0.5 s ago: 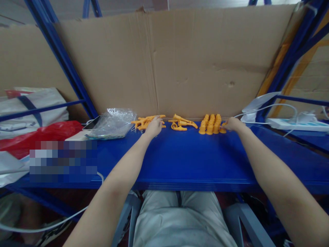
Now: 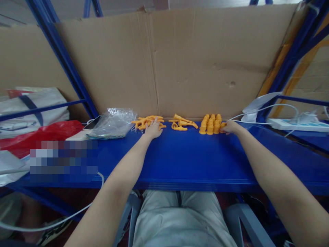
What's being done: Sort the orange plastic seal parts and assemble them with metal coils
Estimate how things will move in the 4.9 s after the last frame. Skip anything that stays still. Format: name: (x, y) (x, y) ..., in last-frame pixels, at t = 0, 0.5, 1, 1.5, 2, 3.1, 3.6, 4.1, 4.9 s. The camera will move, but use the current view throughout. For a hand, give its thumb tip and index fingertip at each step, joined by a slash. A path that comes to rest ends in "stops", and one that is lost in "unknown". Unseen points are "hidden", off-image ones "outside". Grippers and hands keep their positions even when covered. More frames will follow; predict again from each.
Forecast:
orange branched piece with metal coil: hidden hidden hidden hidden hidden (180, 117) (178, 119) (179, 123) (179, 125)
left hand: (162, 129)/(162, 122) (162, 129)/(161, 123) (164, 131)/(163, 125) (168, 133)/(165, 126) (168, 130)/(164, 125) (167, 130)/(165, 125) (175, 122)/(174, 114) (177, 124)/(177, 125) (180, 127)/(180, 127)
right hand: (221, 130)/(221, 131) (222, 124)/(223, 123) (203, 118)/(202, 119) (177, 125)/(177, 122) (171, 127)/(171, 124) (190, 120)/(188, 115) (189, 123)/(185, 117) (187, 124)/(181, 119) (186, 126)/(183, 123)

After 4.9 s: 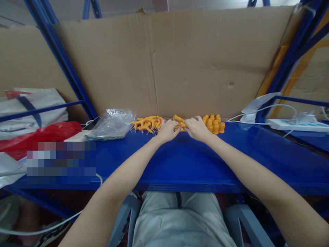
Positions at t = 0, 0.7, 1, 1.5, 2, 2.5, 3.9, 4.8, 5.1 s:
orange bell-shaped plastic cap: (186, 125) (190, 124) (191, 123) (191, 122) (196, 117) (197, 125) stops
orange branched piece with metal coil: (178, 126) (177, 126) (159, 114) (152, 119) (153, 120) (153, 120) hidden hidden hidden
left hand: (179, 127)/(179, 128) (178, 127)/(177, 127) (162, 121)/(168, 121) (155, 126)/(157, 124) (156, 125)/(156, 121) (158, 124)/(155, 120) (181, 135)/(183, 130) (183, 133)/(184, 129) (183, 132)/(183, 130)
right hand: (185, 127)/(183, 124) (191, 123)/(188, 121) (191, 123)/(189, 121) (191, 123)/(188, 121) (193, 118)/(193, 115) (196, 124)/(195, 121) (197, 126)/(198, 123) (197, 130)/(195, 123) (197, 129)/(195, 122)

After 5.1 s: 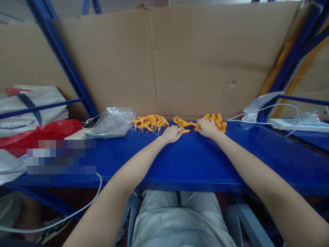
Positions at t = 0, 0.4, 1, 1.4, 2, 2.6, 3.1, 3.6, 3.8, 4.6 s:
orange bell-shaped plastic cap: hidden hidden (172, 121) (182, 117) (186, 123) (186, 126) (186, 124) (185, 126) (185, 125) (185, 123)
orange branched piece with metal coil: (184, 131) (176, 129) (166, 126) (174, 121) (180, 124) (180, 126) (179, 126) (175, 132) (175, 131) (172, 131)
left hand: (183, 131)/(183, 129) (181, 131)/(177, 131) (168, 128)/(168, 124) (173, 122)/(176, 122) (179, 125)/(181, 126) (181, 129)/(182, 131) (184, 127)/(182, 130) (184, 129)/(182, 132) (183, 128)/(182, 132) (184, 127)/(181, 130)
right hand: (197, 129)/(196, 122) (197, 128)/(196, 122) (197, 127)/(195, 121) (190, 123)/(187, 110) (187, 125)/(184, 122) (185, 128)/(182, 125) (187, 125)/(185, 124) (184, 129)/(184, 127) (183, 127)/(184, 127) (186, 123)/(183, 124)

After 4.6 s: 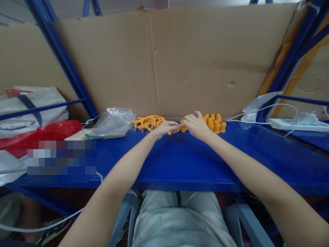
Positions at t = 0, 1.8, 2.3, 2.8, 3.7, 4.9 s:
orange bell-shaped plastic cap: (185, 123) (237, 123) (228, 127) (226, 124) stops
orange branched piece with metal coil: (172, 131) (164, 121) (164, 120) (164, 120) (164, 120) hidden
orange bell-shaped plastic cap: (177, 128) (177, 128) (177, 128) (177, 129) (176, 130) (186, 126)
left hand: (184, 127)/(181, 130) (166, 129)/(165, 122) (167, 129)/(167, 124) (180, 134)/(183, 128) (177, 132)/(177, 130) (177, 127)/(181, 128)
right hand: (186, 123)/(182, 124) (232, 118)/(238, 117) (227, 123)/(226, 124) (227, 122)/(224, 122) (183, 134)/(180, 134) (185, 128)/(183, 126)

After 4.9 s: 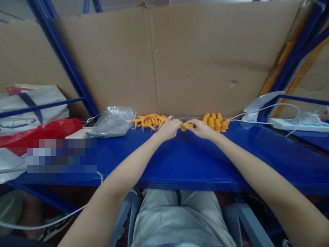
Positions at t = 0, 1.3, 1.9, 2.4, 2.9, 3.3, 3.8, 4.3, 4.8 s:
orange bell-shaped plastic cap: (187, 125) (185, 122) (185, 125) (195, 116) (237, 126) (230, 128) stops
orange branched piece with metal coil: (179, 125) (178, 124) (176, 127) (172, 122) (163, 119) (163, 114) (162, 114) (159, 118) (158, 115)
left hand: (178, 126)/(181, 127) (182, 122)/(180, 127) (179, 127)/(179, 128) (179, 122)/(178, 124) (165, 119)/(168, 119) (162, 119)/(167, 119) (162, 121)/(167, 122) (163, 125)/(164, 127) (162, 127)/(165, 123)
right hand: (185, 127)/(183, 125) (191, 121)/(183, 120) (187, 128)/(182, 125) (198, 117)/(193, 117) (233, 122)/(235, 122) (230, 126)/(225, 124) (230, 127)/(225, 123) unknown

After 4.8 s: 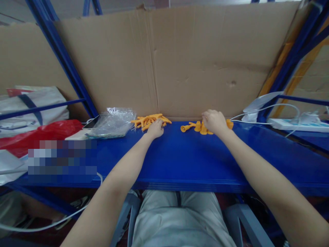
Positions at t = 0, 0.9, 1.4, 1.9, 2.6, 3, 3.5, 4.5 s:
orange bell-shaped plastic cap: (184, 128) (182, 133) (185, 129) (184, 123) (187, 125) (187, 126) (187, 126) (198, 121)
orange branched piece with metal coil: (192, 125) (189, 127) (176, 128) (177, 124) (180, 125) (181, 126) (181, 128) (173, 126)
left hand: (162, 128)/(165, 124) (171, 130)/(173, 126) (174, 130)/(176, 125) (177, 125)/(180, 125) (180, 127)/(182, 126) (181, 128)/(182, 127) (183, 128)/(183, 129) (171, 124)/(173, 124)
right hand: (204, 117)/(201, 117) (184, 134)/(177, 131) (187, 129)/(183, 132) (191, 124)/(185, 125) (187, 126)/(186, 125) (186, 127)/(185, 125) (189, 125)/(185, 126) (196, 123)/(195, 120)

